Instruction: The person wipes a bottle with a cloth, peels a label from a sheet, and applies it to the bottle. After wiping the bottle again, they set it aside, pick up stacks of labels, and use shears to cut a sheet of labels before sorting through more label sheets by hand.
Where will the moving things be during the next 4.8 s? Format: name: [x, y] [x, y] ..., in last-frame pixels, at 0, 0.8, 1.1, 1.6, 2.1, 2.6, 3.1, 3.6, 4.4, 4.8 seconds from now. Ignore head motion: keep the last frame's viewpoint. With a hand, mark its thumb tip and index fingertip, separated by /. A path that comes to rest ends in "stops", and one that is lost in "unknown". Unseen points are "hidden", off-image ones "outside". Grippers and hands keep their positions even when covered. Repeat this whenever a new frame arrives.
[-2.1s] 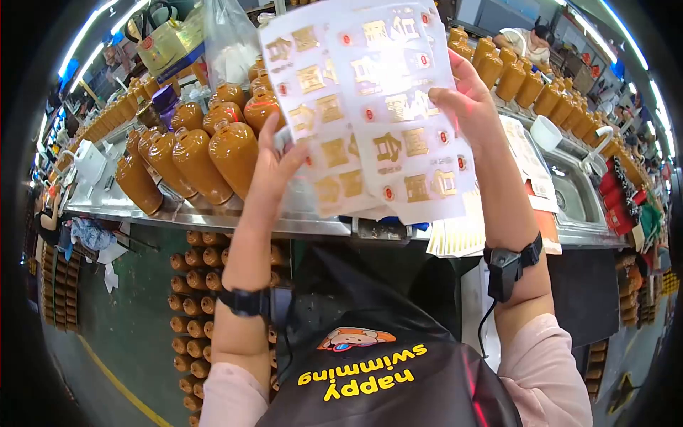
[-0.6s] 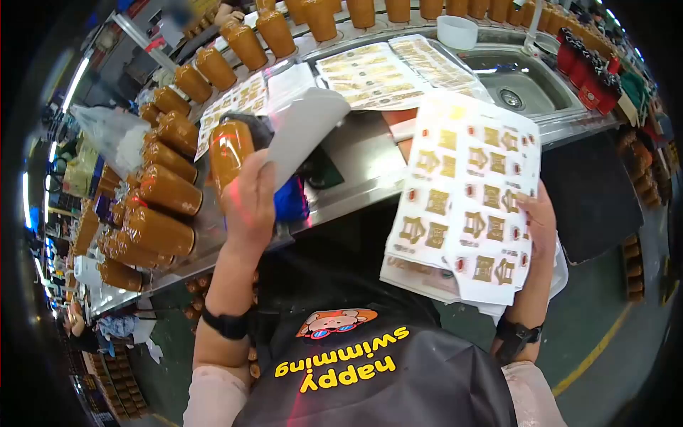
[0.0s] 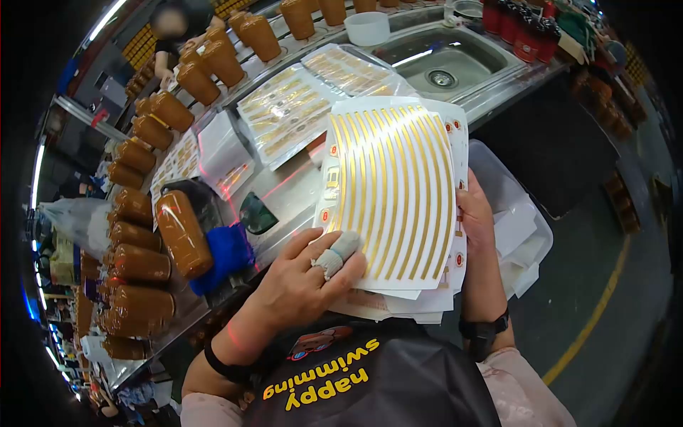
stack of white and gold label sheets: [397, 208] [407, 199] [414, 189] [409, 132] [407, 152] [407, 142] [401, 142] [367, 179] [358, 195] [357, 195]
curved gold-striped label sheet: [393, 195] [405, 193] [412, 183] [411, 119] [410, 134] [411, 123] [389, 127] [350, 154] [333, 173] [332, 170]
left hand: [341, 279]/[360, 259] [361, 206]/[366, 184] [368, 203]/[370, 172] [338, 173]/[341, 124] [345, 178]/[344, 130] [344, 186]/[343, 137] [395, 227]/[378, 150] [355, 228]/[350, 187] [347, 249]/[341, 210] [317, 235]/[333, 203]
right hand: [447, 193]/[444, 157] [467, 194]/[465, 163] [471, 201]/[459, 179] [468, 131]/[462, 112] [464, 156]/[447, 147] [465, 154]/[451, 138] [432, 147]/[435, 123] [385, 180]/[377, 155] [365, 215]/[371, 178] [370, 220]/[372, 181]

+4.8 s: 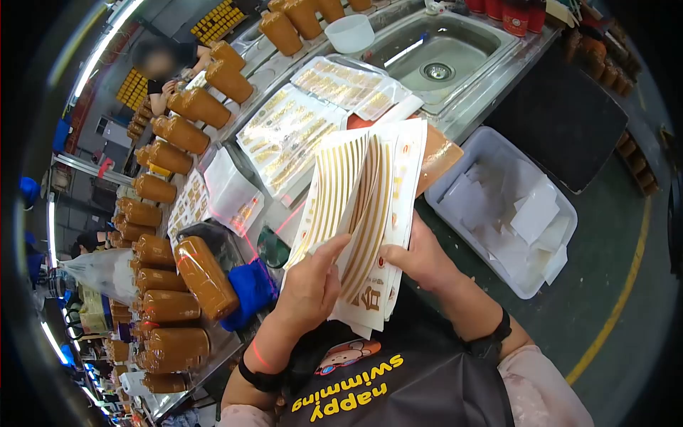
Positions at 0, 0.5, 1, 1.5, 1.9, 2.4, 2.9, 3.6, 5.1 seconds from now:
curved gold-striped label sheet: [336, 203] [336, 206] [338, 208] [337, 203] [333, 201] [334, 199] [340, 202] [342, 205] [348, 220]
left hand: [332, 270]/[342, 238] [345, 274]/[357, 241] [348, 286]/[356, 243] [349, 284]/[351, 241] [342, 285]/[337, 240] [354, 287]/[351, 247] [358, 280]/[352, 240] [360, 280]/[351, 250] [365, 295]/[345, 241]
right hand: [382, 248]/[380, 205] [379, 245]/[381, 197] [379, 244]/[380, 197] [379, 244]/[379, 196] [379, 245]/[377, 197] [374, 242]/[380, 194] [374, 239]/[381, 197] [373, 241]/[382, 201] [386, 232]/[381, 210]

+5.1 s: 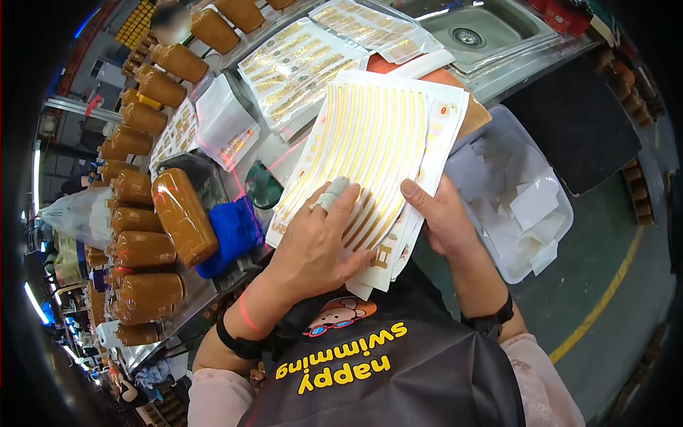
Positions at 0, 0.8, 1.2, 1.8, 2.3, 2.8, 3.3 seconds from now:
stack of white and gold label sheets: [374, 179] [393, 193] [510, 84] [476, 44] hidden hidden hidden
curved gold-striped label sheet: [363, 160] [342, 152] [325, 205] [355, 271] [433, 240] [406, 226] [289, 219]
left hand: [369, 250]/[356, 184] [298, 235]/[307, 218] [249, 272]/[258, 253] [297, 300]/[300, 287] [383, 279]/[409, 268] [370, 242]/[371, 235] [278, 240]/[274, 229]
right hand: [406, 181]/[399, 156] [404, 193]/[404, 161] [558, 95]/[551, 77] [497, 12]/[503, 16] [458, 256]/[428, 244] [428, 228]/[419, 215] [417, 213]/[413, 204]

